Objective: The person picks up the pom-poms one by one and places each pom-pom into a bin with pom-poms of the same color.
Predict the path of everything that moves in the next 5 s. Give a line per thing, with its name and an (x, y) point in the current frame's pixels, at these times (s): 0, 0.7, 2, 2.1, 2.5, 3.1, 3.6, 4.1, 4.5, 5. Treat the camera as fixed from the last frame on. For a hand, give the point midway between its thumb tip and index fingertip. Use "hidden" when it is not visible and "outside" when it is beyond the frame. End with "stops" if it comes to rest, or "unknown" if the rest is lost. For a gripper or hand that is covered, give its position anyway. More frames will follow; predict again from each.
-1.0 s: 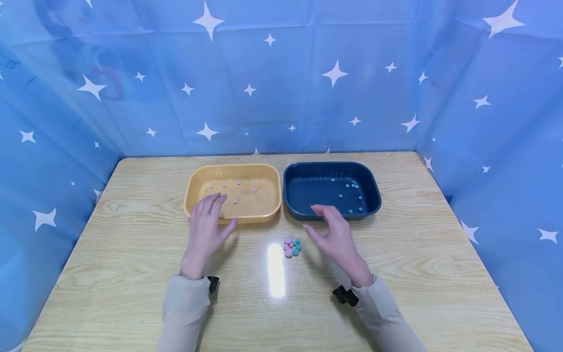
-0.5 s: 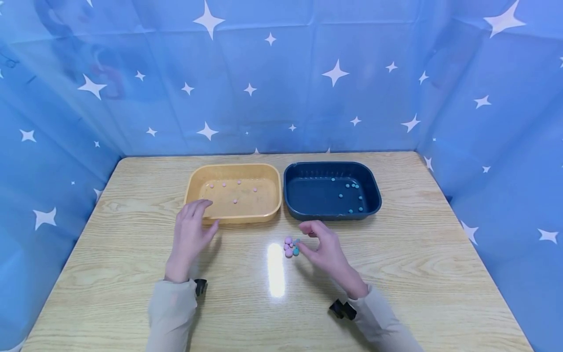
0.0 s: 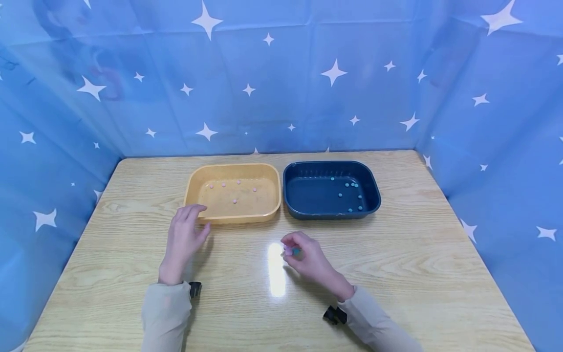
large pink pom-pom: (288, 252) hidden hidden hidden (283, 251) (280, 240) (277, 227) (271, 214) (265, 204) (256, 192)
right hand: (290, 250) (290, 250) (287, 253) (287, 253) (286, 250) (284, 239) (281, 227) (274, 213) (269, 203) (260, 191)

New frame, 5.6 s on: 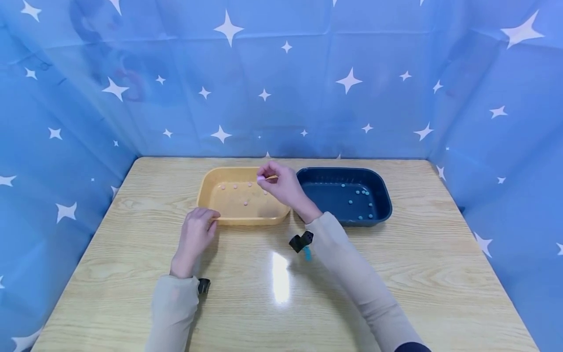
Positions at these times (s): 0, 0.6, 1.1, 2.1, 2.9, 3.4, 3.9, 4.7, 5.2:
large pink pom-pom: (260, 179) (252, 171) (247, 171) (249, 175) (263, 197) stops
right hand: (265, 178) (256, 170) (251, 170) (253, 172) (255, 175) (258, 175) (263, 182) (272, 201) (282, 215)

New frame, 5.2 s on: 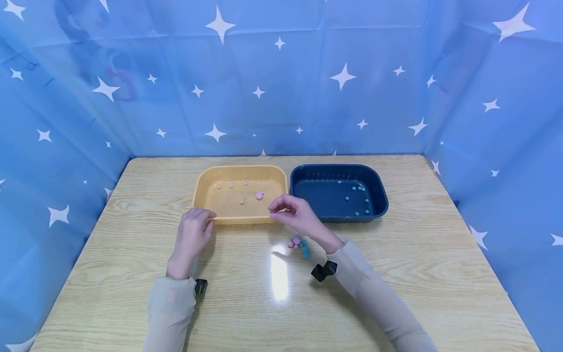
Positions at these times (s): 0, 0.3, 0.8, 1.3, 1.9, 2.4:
right hand: (278, 213) (284, 220) (291, 235) (295, 240) (297, 242) (299, 243)

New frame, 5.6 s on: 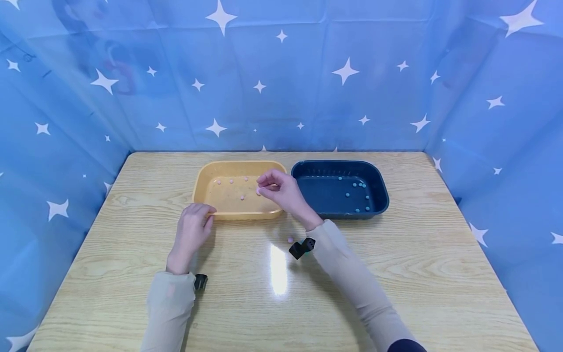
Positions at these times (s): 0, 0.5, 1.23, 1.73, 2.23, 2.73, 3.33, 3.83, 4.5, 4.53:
pink pom-pom: (259, 187) (255, 183) (250, 178) (250, 178) (251, 179) (249, 177) (251, 200) hidden hidden hidden
right hand: (265, 187) (261, 181) (255, 175) (254, 175) (255, 176) (254, 175) (256, 176) (261, 178) (267, 184) (267, 185)

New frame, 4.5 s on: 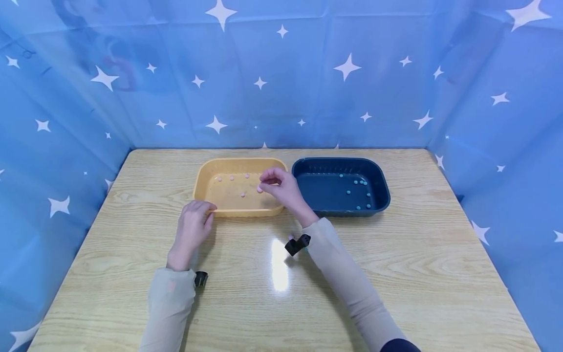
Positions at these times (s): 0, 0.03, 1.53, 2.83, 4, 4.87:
right hand: (267, 182) (268, 183) (275, 206) (292, 233) (293, 237) (291, 231)

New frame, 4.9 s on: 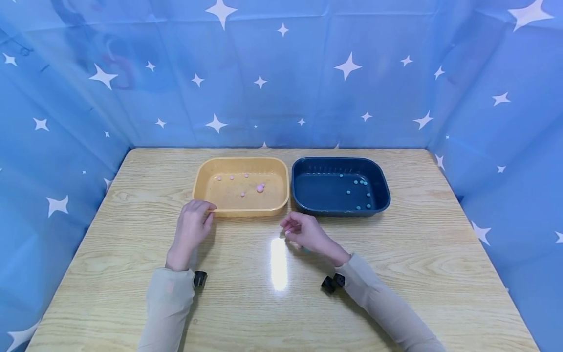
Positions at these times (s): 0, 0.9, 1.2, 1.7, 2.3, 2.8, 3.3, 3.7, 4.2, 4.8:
pink pom-pom: (285, 231) (280, 211) (275, 204) (267, 193) (257, 182) (251, 177) (248, 174) (248, 174) hidden hidden
right hand: (291, 231) (284, 210) (280, 203) (271, 193) (261, 181) (255, 174) (253, 172) (252, 171) (254, 171) (275, 175)

